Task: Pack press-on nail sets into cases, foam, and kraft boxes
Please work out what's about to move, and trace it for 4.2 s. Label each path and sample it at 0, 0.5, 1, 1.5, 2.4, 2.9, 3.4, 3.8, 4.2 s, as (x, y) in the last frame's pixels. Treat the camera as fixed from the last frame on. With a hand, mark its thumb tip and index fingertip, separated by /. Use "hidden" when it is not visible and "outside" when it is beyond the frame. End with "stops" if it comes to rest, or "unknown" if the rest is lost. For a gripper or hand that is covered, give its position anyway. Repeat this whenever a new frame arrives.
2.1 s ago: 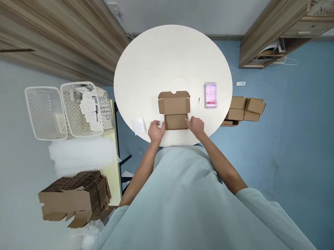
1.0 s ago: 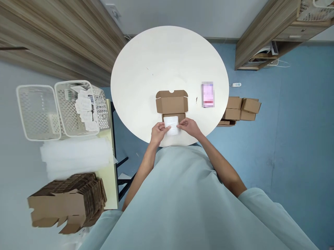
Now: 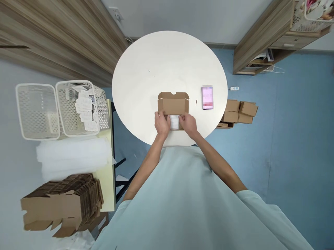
kraft mailer box: (174, 112) (173, 112) (179, 105) (180, 111) (179, 116) (180, 110) (180, 115) (180, 118) (180, 119)
left hand: (169, 117)/(165, 111) (165, 110)/(157, 101) (173, 109)/(161, 98) (173, 126)/(166, 114) (171, 129)/(169, 125) (168, 123)/(160, 113) (169, 128)/(168, 122) stops
right hand: (180, 117)/(181, 118) (180, 107)/(186, 100) (185, 107)/(193, 94) (189, 127)/(191, 112) (183, 132)/(190, 121) (184, 128)/(193, 116) (190, 130)/(189, 125) (188, 128)/(189, 126) (191, 127)/(190, 124)

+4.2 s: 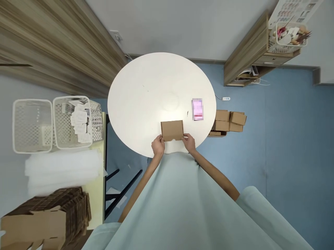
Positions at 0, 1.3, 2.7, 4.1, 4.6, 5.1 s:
kraft mailer box: (172, 131) (176, 138) (187, 166) (241, 130) (235, 126) (238, 127)
left hand: (161, 139)/(161, 135) (167, 140)/(165, 134) (177, 167)/(178, 163) (235, 134)/(234, 132) (232, 130)/(230, 128) (235, 131)/(233, 129)
right hand: (183, 138)/(182, 135) (187, 137)/(186, 133) (195, 173)/(198, 171) (248, 133)/(247, 135) (240, 130)/(240, 130) (246, 128)/(244, 129)

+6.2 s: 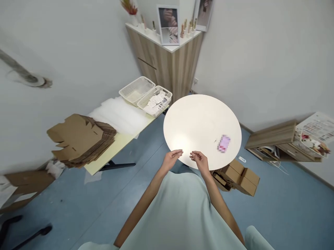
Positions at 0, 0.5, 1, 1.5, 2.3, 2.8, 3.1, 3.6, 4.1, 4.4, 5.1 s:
press-on nail card: hidden hidden hidden hidden (151, 104) (178, 113) (187, 118) (184, 113) (178, 109) (177, 109) (174, 110)
left hand: (182, 153)/(183, 150) (152, 127)/(154, 128) (147, 110)/(148, 111) (152, 109)/(153, 110) (149, 101)/(149, 103) (174, 111)/(172, 116) (181, 117)/(183, 122) (181, 116)/(185, 116) (173, 108)/(173, 109) (171, 107)/(174, 110) (175, 116)/(174, 108)
right hand: (192, 153)/(192, 153) (165, 128)/(166, 130) (164, 118)/(165, 121) (166, 122)/(167, 126) (169, 120)/(170, 123) (184, 110)/(183, 114) (195, 113)/(193, 117) (191, 111)/(190, 114) (184, 106)/(183, 112) (183, 104)/(182, 110) (178, 110)/(177, 114)

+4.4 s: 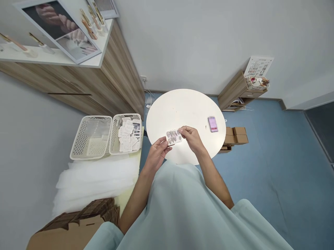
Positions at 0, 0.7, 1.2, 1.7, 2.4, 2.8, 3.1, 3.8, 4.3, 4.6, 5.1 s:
press-on nail card: (174, 137) (170, 138) (174, 141) (171, 138) (175, 139) (177, 140) (176, 144) (177, 143) (179, 145) (181, 145) (183, 145)
left hand: (168, 141)/(168, 138) (175, 143)/(166, 135) (168, 142)/(168, 138) (174, 142)/(171, 137) (172, 141)/(168, 136) (173, 142)/(172, 141) (173, 144)/(172, 143) (174, 144)/(171, 137) (178, 145)/(184, 141) (183, 145)/(187, 142) (183, 139)/(181, 135)
right hand: (178, 130)/(180, 134) (175, 137)/(177, 140) (180, 134)/(181, 138) (177, 134)/(177, 137) (179, 133)/(181, 138) (182, 132)/(179, 144) (182, 142)/(177, 144) (181, 148)/(180, 135) (183, 151)/(182, 140) (185, 152)/(185, 143) (192, 144)/(189, 145)

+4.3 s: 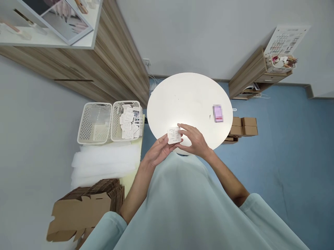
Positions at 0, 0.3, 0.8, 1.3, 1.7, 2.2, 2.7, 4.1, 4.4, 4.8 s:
press-on nail card: (174, 135) (177, 136) (179, 136) (166, 135) (156, 137) (164, 137) stops
clear hinged plastic case: hidden hidden hidden hidden hidden hidden hidden (99, 131) (95, 130) (144, 135)
left hand: (169, 137)/(178, 132) (175, 137)/(181, 134) (176, 131)/(176, 125) (156, 132)/(157, 131) (140, 134)/(143, 133) (118, 139)/(120, 138) unknown
right hand: (176, 143)/(175, 131) (178, 144)/(179, 135) (187, 136)/(184, 137) (160, 138)/(159, 129) (150, 142)/(145, 132) (158, 139)/(155, 127) (146, 140)/(141, 126) (148, 144)/(145, 130) (141, 142)/(136, 127) (148, 143)/(139, 125)

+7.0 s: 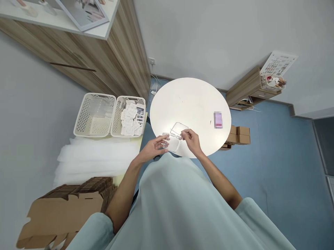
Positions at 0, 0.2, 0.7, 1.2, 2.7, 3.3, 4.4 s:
press-on nail card: (165, 135) (165, 136) (165, 136) (167, 137) (188, 125) (181, 135) (173, 145)
clear hinged plastic case: (175, 137) (171, 137) (148, 142) (133, 147) (171, 132) (182, 130) (174, 137)
left hand: (169, 150)/(170, 135) (166, 143)/(165, 129) (144, 146)/(139, 135) (128, 152)/(122, 142) (166, 135)/(163, 125) (177, 134)/(174, 121) (168, 142)/(166, 130)
right hand: (182, 131)/(182, 134) (176, 131)/(176, 134) (167, 134)/(167, 131) (168, 138)/(169, 135) (191, 126)/(193, 123) (186, 135)/(183, 130) (181, 121)/(180, 125)

